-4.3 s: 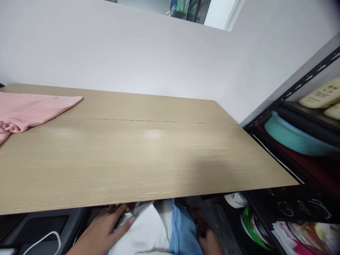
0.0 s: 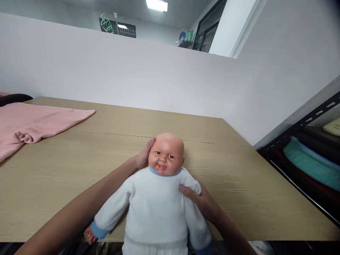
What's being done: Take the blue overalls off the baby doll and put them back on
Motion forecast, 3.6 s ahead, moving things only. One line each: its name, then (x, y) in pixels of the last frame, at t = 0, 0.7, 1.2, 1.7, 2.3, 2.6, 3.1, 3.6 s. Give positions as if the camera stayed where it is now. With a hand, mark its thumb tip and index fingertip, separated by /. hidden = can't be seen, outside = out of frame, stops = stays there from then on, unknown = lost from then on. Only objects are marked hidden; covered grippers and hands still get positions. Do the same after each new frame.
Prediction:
baby doll in white clothes: (157, 223) (164, 168) (163, 160) stops
left hand: (155, 137)/(173, 148) (161, 120)/(172, 126) (159, 117)/(170, 123) (162, 120)/(169, 125) (163, 121)/(169, 126) stops
right hand: (179, 184)/(173, 175) (187, 155)/(183, 149) (184, 159)/(188, 153) stops

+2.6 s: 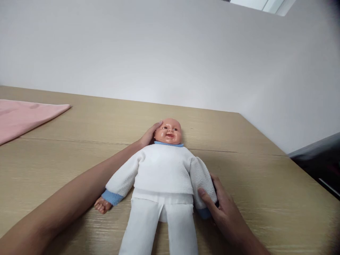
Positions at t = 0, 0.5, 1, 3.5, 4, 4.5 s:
baby doll in white clothes: (164, 182) (164, 182) (164, 182) outside stops
left hand: (163, 122)/(173, 130) (163, 122)/(173, 131) (163, 122)/(174, 131) outside outside unknown
right hand: (200, 187)/(199, 173) (200, 188)/(200, 172) (200, 188)/(199, 172) outside outside unknown

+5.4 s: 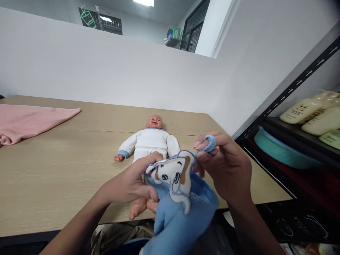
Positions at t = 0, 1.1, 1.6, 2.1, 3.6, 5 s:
blue overalls with elephant patch: (181, 209) (150, 197) (148, 190) (146, 189) (147, 210) (146, 196)
left hand: (167, 194)/(165, 175) (144, 174)/(148, 171) (134, 174)/(142, 176) (126, 194)/(138, 197) (131, 204)/(131, 195) (127, 180)/(130, 173)

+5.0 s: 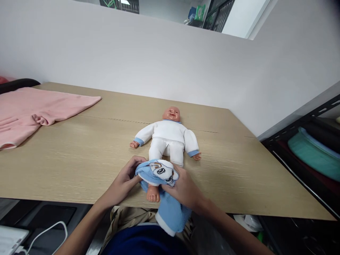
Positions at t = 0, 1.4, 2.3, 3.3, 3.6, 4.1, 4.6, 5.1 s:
blue overalls with elephant patch: (164, 190) (175, 182) (172, 176) (173, 173) (175, 175) (177, 185) (180, 192) (176, 186)
left hand: (146, 171)/(148, 165) (174, 171)/(178, 163) (170, 176)/(178, 174) unknown
right hand: (162, 182)/(158, 168) (190, 174)/(181, 171) (183, 189)/(177, 186) (194, 177)/(186, 163) (188, 177)/(185, 164) (193, 183)/(189, 178) (191, 200)/(190, 185) (188, 189)/(194, 178)

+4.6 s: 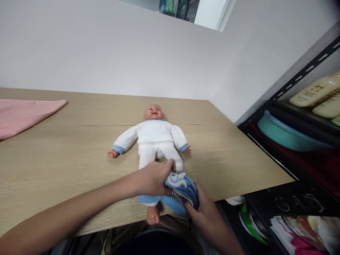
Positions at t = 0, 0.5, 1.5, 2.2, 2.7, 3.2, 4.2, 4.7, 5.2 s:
blue overalls with elephant patch: (173, 193) (168, 188) (167, 169) (161, 167) (156, 155) (156, 151) (156, 155) (155, 153) (155, 148)
left hand: (169, 193)/(175, 173) (168, 189)/(178, 166) (170, 175)/(163, 157) (149, 166)/(145, 165) (142, 138)/(139, 142) (147, 134)/(147, 137) (143, 140)/(140, 141) (143, 136)/(141, 141) (138, 135)/(143, 131)
right hand: (186, 198)/(183, 182) (181, 188)/(186, 175) (179, 147)/(180, 152) (168, 142)/(169, 142) (168, 134)/(167, 134) (167, 129)/(168, 135) (173, 142)/(175, 142) (167, 135)/(170, 140) (172, 131)/(169, 134)

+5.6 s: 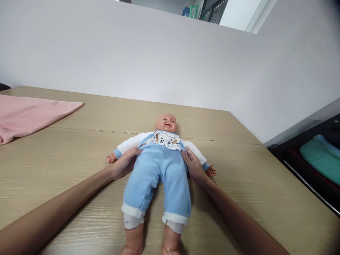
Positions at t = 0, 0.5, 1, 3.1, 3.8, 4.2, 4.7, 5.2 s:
baby doll in white clothes: (163, 154) (162, 152) (163, 144) (160, 143) (165, 150) (162, 147) (162, 151) (161, 150)
blue overalls with elephant patch: (160, 170) (160, 170) (162, 160) (156, 160) (166, 167) (162, 164) (160, 165) (159, 163)
left hand: (145, 153)/(153, 146) (140, 168)/(144, 154) (143, 154)/(141, 152) (143, 143)/(147, 143) (143, 144)/(149, 142) (139, 142)/(139, 144) (137, 143)/(136, 144) (137, 151)/(138, 149)
right hand: (181, 150)/(177, 150) (183, 170)/(181, 165) (183, 155)/(180, 149) (185, 147)/(177, 145) (192, 143)/(187, 144) (194, 142)/(192, 138) (132, 137)/(128, 136) (138, 132)/(124, 126)

